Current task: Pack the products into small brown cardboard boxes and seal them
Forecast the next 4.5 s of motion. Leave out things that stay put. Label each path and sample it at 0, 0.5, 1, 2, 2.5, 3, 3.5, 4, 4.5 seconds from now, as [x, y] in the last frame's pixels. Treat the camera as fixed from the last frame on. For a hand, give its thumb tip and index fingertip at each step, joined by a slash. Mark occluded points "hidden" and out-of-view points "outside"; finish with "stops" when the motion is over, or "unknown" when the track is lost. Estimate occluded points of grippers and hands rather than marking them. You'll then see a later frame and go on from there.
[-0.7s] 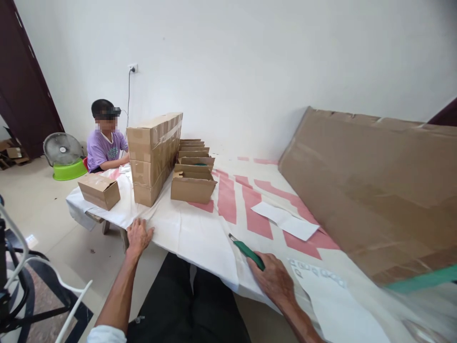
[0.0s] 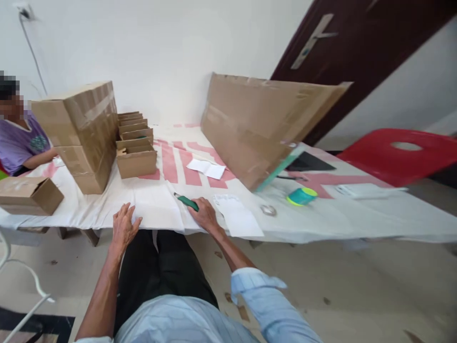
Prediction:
green utility knife: [187, 201] [187, 199] [191, 197] [189, 193] [197, 199] stops
small roll of clear tape: [268, 210] [268, 210] [268, 210] [268, 210] [268, 210] [268, 200] [242, 206] [203, 216] [173, 228]
left hand: [138, 217]/[135, 207] [143, 222]/[143, 215] [140, 223]/[141, 214] [140, 219]/[141, 214] [141, 222]/[140, 213] [143, 220]/[142, 213] [144, 220]/[142, 212] [187, 221]/[183, 210] [171, 228]/[170, 226]
right hand: [191, 207]/[190, 204] [190, 203]/[189, 201] [218, 206]/[219, 201] [190, 203]/[190, 195] [236, 200]/[233, 192] [267, 200]/[264, 197] [274, 195]/[269, 194] [196, 217]/[199, 199] [164, 236]/[163, 213]

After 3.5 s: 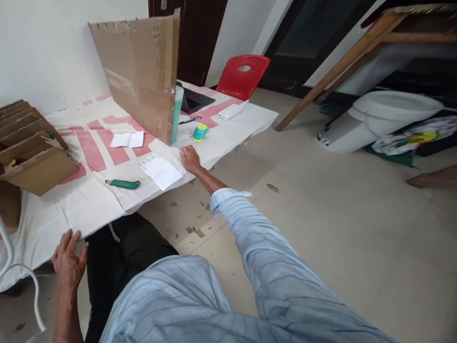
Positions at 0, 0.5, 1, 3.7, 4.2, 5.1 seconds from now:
green utility knife: [124, 184] [124, 184] [124, 184] [124, 184] [119, 196] [117, 197]
small brown cardboard box: outside outside outside outside outside [9, 251]
small roll of clear tape: [161, 175] [128, 207] [106, 236] hidden hidden [172, 162]
left hand: [83, 241]/[80, 233] [107, 227]/[107, 213] [93, 246]/[100, 238] outside outside [37, 254]/[42, 213]
right hand: [180, 151]/[178, 151] [121, 213]/[117, 193] [97, 253]/[86, 230] unknown

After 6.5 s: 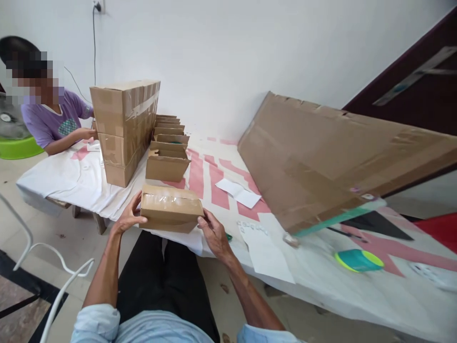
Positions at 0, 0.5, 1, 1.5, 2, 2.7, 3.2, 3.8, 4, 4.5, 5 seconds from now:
small brown cardboard box: [170, 209] [180, 209] [181, 209] [177, 206] [182, 203] [182, 203] [184, 204] [184, 199] stops
left hand: [147, 217]/[144, 189] [160, 226]/[152, 190] [163, 226]/[156, 192] [174, 228]/[167, 190] [188, 223]/[176, 191] [189, 222]/[178, 189] [189, 225]/[180, 189] [169, 209]/[159, 182] stops
right hand: [197, 216]/[195, 208] [212, 215]/[204, 211] [214, 217]/[207, 214] [197, 202]/[193, 199] [177, 206]/[179, 203] [180, 204]/[178, 205] [184, 198]/[184, 205] [304, 220]/[304, 229] [293, 235]/[293, 242] [263, 224]/[257, 226] [255, 223]/[250, 225]

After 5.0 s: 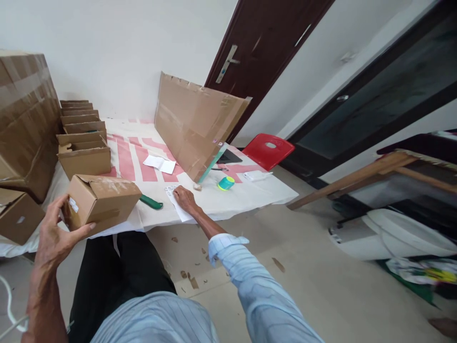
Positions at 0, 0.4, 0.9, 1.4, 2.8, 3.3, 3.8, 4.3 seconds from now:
small brown cardboard box: [102, 203] [105, 209] [103, 210] [104, 210] [105, 211] [107, 213] stops
left hand: [90, 220]/[69, 196] [97, 231]/[74, 202] [94, 234]/[72, 203] [102, 234]/[80, 201] [121, 223]/[93, 197] stops
right hand: [174, 192]/[172, 194] [173, 200]/[174, 205] [174, 200]/[173, 203] [173, 194]/[172, 197] [97, 202]/[99, 205] [98, 203]/[97, 205] [99, 204]/[98, 205] [103, 201]/[100, 207]

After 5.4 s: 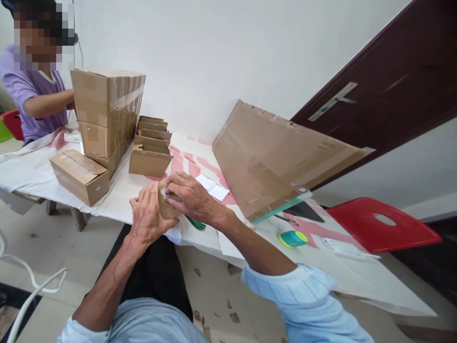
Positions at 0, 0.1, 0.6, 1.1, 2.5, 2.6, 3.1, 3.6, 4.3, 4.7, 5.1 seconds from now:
green utility knife: [196, 223] [196, 223] [196, 223] hidden [159, 186] [157, 186] [156, 180] hidden hidden hidden hidden
small brown cardboard box: [169, 202] [168, 202] [164, 200] [155, 206] [156, 207] [155, 207] [156, 205] [156, 205] [157, 198] stops
left hand: [174, 218]/[160, 182] [174, 218]/[160, 183] [151, 218]/[146, 184] [136, 213]/[127, 192] [139, 209]/[136, 191] [139, 209]/[136, 190] [136, 204]/[134, 189] [137, 202]/[134, 185] [139, 204]/[132, 174] [139, 204]/[134, 174] [135, 192]/[133, 176]
right hand: [168, 196]/[166, 198] [168, 194]/[166, 198] [191, 178]/[185, 178] [186, 201]/[182, 198] [159, 187]/[157, 188] [157, 187]/[156, 187] [155, 183]/[160, 183] unknown

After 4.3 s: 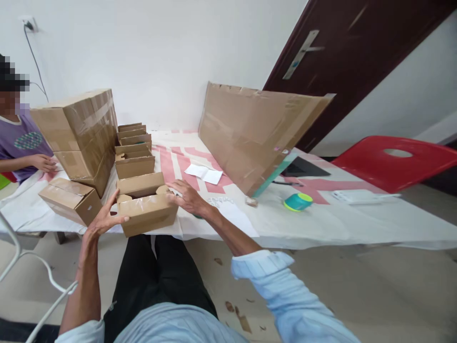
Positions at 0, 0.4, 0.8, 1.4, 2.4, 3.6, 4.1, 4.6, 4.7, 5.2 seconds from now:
purple tissue pack: hidden hidden [146, 207] [146, 207] [146, 207] [140, 212] [141, 212] [143, 206] [145, 198] [155, 200]
left hand: [129, 217]/[119, 189] [128, 217]/[121, 189] [122, 206]/[120, 190] unknown
right hand: [169, 195]/[165, 188] [164, 207]/[158, 196] [168, 206]/[166, 206] [171, 224]/[162, 214] [165, 200]/[161, 193] [152, 208]/[149, 209] [152, 206]/[151, 208] [148, 194]/[150, 197] [151, 183]/[151, 188] [165, 183]/[161, 187]

